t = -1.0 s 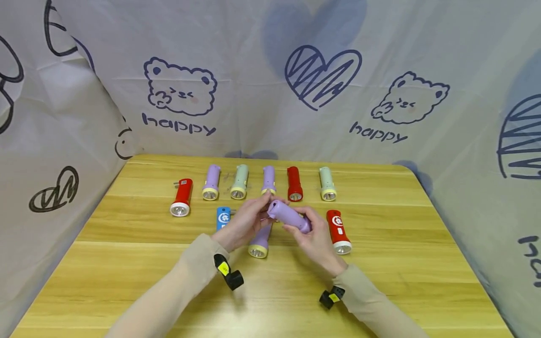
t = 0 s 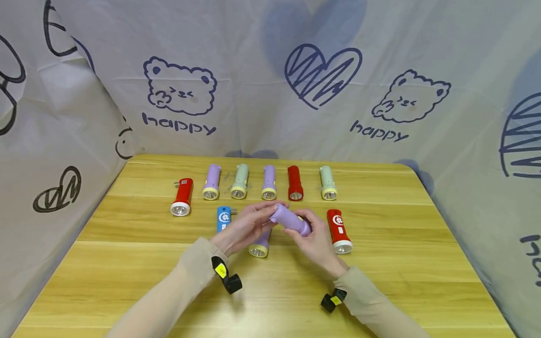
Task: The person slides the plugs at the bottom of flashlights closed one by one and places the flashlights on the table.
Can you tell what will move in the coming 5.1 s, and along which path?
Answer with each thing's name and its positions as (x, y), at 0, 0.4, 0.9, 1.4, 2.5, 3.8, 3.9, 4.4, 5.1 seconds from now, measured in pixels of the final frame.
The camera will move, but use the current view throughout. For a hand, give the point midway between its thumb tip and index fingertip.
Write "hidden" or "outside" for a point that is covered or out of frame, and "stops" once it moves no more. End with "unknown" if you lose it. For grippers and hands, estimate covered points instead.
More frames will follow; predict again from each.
purple flashlight with yellow rim: (290, 220) (289, 219) (285, 228) (288, 232) (296, 229) stops
left hand: (279, 204) (277, 202) (275, 199) (274, 195) (269, 219) (269, 230) (269, 230) (270, 227) (263, 219)
right hand: (284, 220) (282, 220) (279, 227) (282, 231) (294, 229) (298, 227) (299, 227) (298, 228) (296, 209)

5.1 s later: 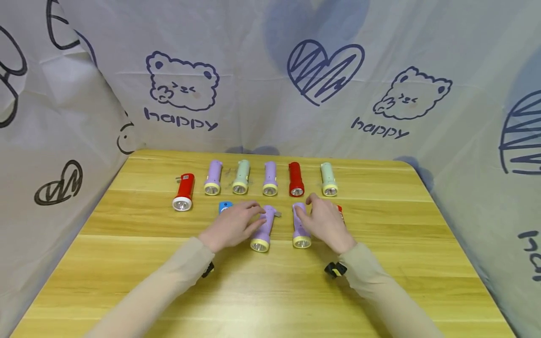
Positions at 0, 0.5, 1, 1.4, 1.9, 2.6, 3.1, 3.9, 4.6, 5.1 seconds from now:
purple flashlight with yellow rim: (264, 229) (264, 229) (263, 228) (261, 228) (258, 231) (256, 229) (260, 226) (266, 219) (272, 216) (279, 213)
left hand: (265, 215) (244, 215) (239, 216) (238, 215) (236, 213) (234, 209) (234, 205) (238, 196) (246, 188) (257, 191)
right hand: (297, 205) (264, 211) (253, 217) (249, 221) (246, 226) (247, 225) (254, 221) (261, 210) (269, 206) (275, 203)

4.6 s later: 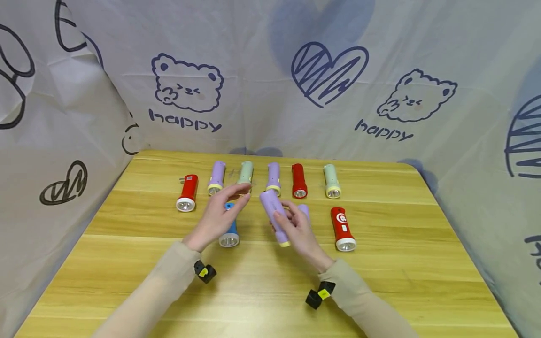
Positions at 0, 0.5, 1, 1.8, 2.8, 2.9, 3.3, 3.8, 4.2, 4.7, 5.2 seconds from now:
left hand: (250, 190) (261, 193) (270, 198) (273, 202) (272, 200) (271, 201) (270, 200) (268, 201) stops

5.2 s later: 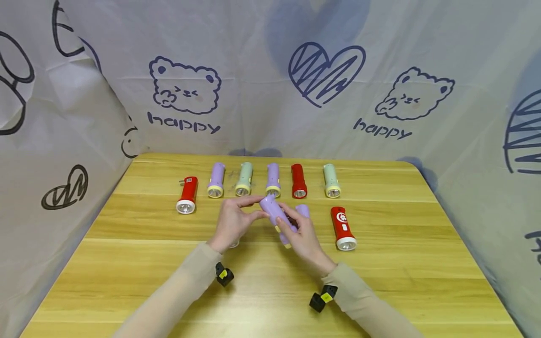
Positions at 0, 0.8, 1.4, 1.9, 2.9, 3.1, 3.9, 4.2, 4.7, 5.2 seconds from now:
purple flashlight with yellow rim: (278, 219) (277, 227) (267, 221) (262, 220) (265, 228) (266, 228) (268, 227) stops
left hand: (265, 204) (266, 207) (250, 201) (235, 206) (236, 210) (236, 210) (236, 211) (235, 211) (229, 206) (229, 209)
right hand: (275, 209) (272, 217) (265, 212) (259, 212) (264, 217) (264, 211) (258, 224) (260, 224) (264, 218) (266, 217)

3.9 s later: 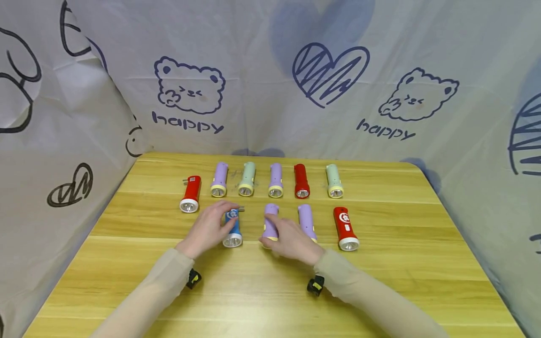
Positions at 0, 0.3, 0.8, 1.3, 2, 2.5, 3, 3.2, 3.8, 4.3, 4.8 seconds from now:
blue flashlight with white logo: (232, 226) (232, 226) (232, 226) (232, 226) (233, 224) (232, 224) (231, 227) (231, 227) (238, 222) (248, 204) (255, 202)
left hand: (239, 211) (238, 210) (233, 205) (232, 208) (236, 219) (236, 223) (234, 225) (235, 226) (240, 225) (253, 207) (257, 203)
right hand: (261, 223) (263, 224) (267, 217) (269, 217) (265, 221) (263, 221) (264, 222) (265, 222) (274, 212) (285, 194) (285, 183)

